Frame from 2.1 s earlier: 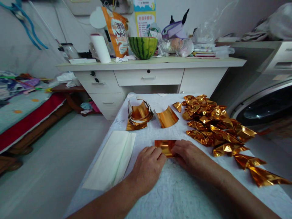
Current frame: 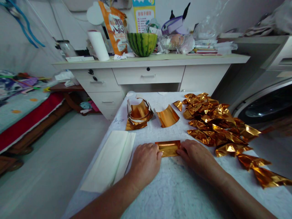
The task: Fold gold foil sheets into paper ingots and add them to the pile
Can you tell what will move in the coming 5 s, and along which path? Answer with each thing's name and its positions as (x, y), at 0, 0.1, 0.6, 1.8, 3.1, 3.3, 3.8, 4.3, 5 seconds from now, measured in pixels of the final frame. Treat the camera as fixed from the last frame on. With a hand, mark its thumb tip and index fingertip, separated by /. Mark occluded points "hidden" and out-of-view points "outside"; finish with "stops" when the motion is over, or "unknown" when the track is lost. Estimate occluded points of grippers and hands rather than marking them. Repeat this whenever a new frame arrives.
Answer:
left hand: (160, 153)/(157, 157) (160, 153)/(157, 156) (160, 152)/(157, 156) (161, 155)/(161, 154) (160, 155)/(161, 155) (165, 154)/(160, 154) (157, 155)/(157, 152) (154, 155)/(156, 140) (161, 153)/(159, 153)
right hand: (179, 149)/(181, 153) (179, 149)/(181, 153) (178, 150)/(182, 154) (168, 152)/(173, 150) (174, 151)/(172, 154) (173, 151)/(172, 153) (175, 152)/(172, 153) (178, 153)/(175, 150) (181, 151)/(180, 152)

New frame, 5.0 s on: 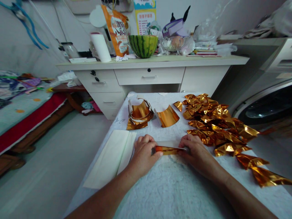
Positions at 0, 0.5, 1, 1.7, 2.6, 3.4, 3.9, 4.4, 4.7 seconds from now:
gold foil sheet with white backing: (168, 148) (172, 139) (167, 138) (170, 145) (173, 154) (173, 155) (172, 154) (170, 151) (168, 151)
left hand: (161, 152)/(159, 152) (159, 146)/(161, 141) (173, 158)/(168, 152) (159, 143)/(158, 149) (161, 152)/(164, 151) (163, 158)/(167, 154) (164, 158)/(167, 155) (162, 158)/(166, 155) (155, 153)/(166, 155)
right hand: (181, 150)/(180, 151) (179, 144)/(182, 150) (175, 154)/(169, 149) (182, 139)/(183, 138) (182, 150)/(182, 152) (191, 158)/(177, 151) (187, 165)/(176, 160) (176, 159)/(175, 165) (175, 154)/(174, 159)

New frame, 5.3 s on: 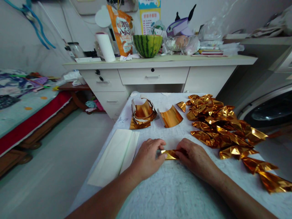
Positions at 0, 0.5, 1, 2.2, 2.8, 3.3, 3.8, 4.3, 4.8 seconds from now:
left hand: (163, 154)/(166, 147) (164, 154)/(166, 147) (164, 153)/(160, 141) (164, 154)/(161, 147) stops

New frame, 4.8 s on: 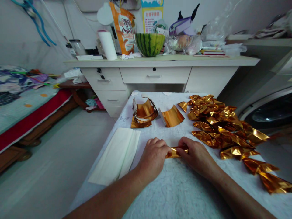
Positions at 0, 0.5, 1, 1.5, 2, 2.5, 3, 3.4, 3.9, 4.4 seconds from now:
left hand: (169, 153)/(171, 155) (171, 160)/(172, 158) (175, 169)/(174, 157) (171, 170)/(172, 156) (165, 171)/(166, 160) (165, 170)/(165, 159) (163, 172)/(165, 159) (164, 169)/(167, 160) (171, 160)/(170, 155) (165, 152)/(166, 155)
right hand: (179, 148)/(180, 150) (184, 147)/(183, 143) (185, 147)/(184, 149) (177, 150)/(173, 154) (171, 154)/(173, 153) (179, 153)/(175, 143) (189, 152)/(182, 135) (193, 152)/(188, 141) (187, 155)/(180, 154) (187, 149)/(183, 150)

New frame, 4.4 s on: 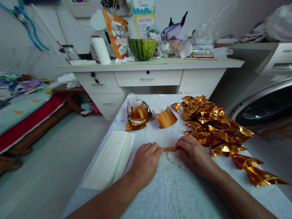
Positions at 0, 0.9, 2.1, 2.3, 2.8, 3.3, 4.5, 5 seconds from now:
left hand: (158, 153)/(160, 156) (156, 154)/(164, 150) (167, 159)/(167, 160) (167, 159)/(166, 160) (165, 157)/(166, 160) (165, 156)/(166, 159) (165, 157)/(173, 154) (165, 156)/(173, 154)
right hand: (180, 149)/(176, 150) (175, 160)/(172, 164) (175, 155)/(175, 160) (175, 155)/(175, 160) (174, 154)/(176, 159) (175, 154)/(176, 159) (176, 153)/(174, 151) (171, 153)/(172, 142)

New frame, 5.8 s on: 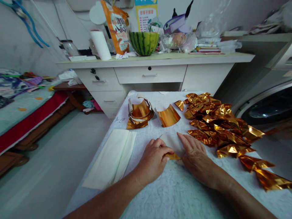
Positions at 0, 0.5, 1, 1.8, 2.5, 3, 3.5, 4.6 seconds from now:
gold foil sheet with white backing: (173, 154) (170, 152) (167, 150) (168, 142) (170, 148) (170, 154) (171, 157) (168, 153)
left hand: (167, 157)/(176, 154) (165, 155)/(171, 147) (159, 147)/(159, 142) (164, 144)/(163, 138) (170, 153)/(167, 146) (165, 159)/(171, 148) (168, 161)/(178, 154) (159, 160)/(166, 163)
right hand: (187, 155)/(178, 135) (178, 153)/(178, 145) (178, 154)/(176, 144) (179, 148)/(179, 144) (179, 146)/(184, 148) (177, 151)/(177, 154) (181, 153)/(174, 154) (173, 162)/(169, 165)

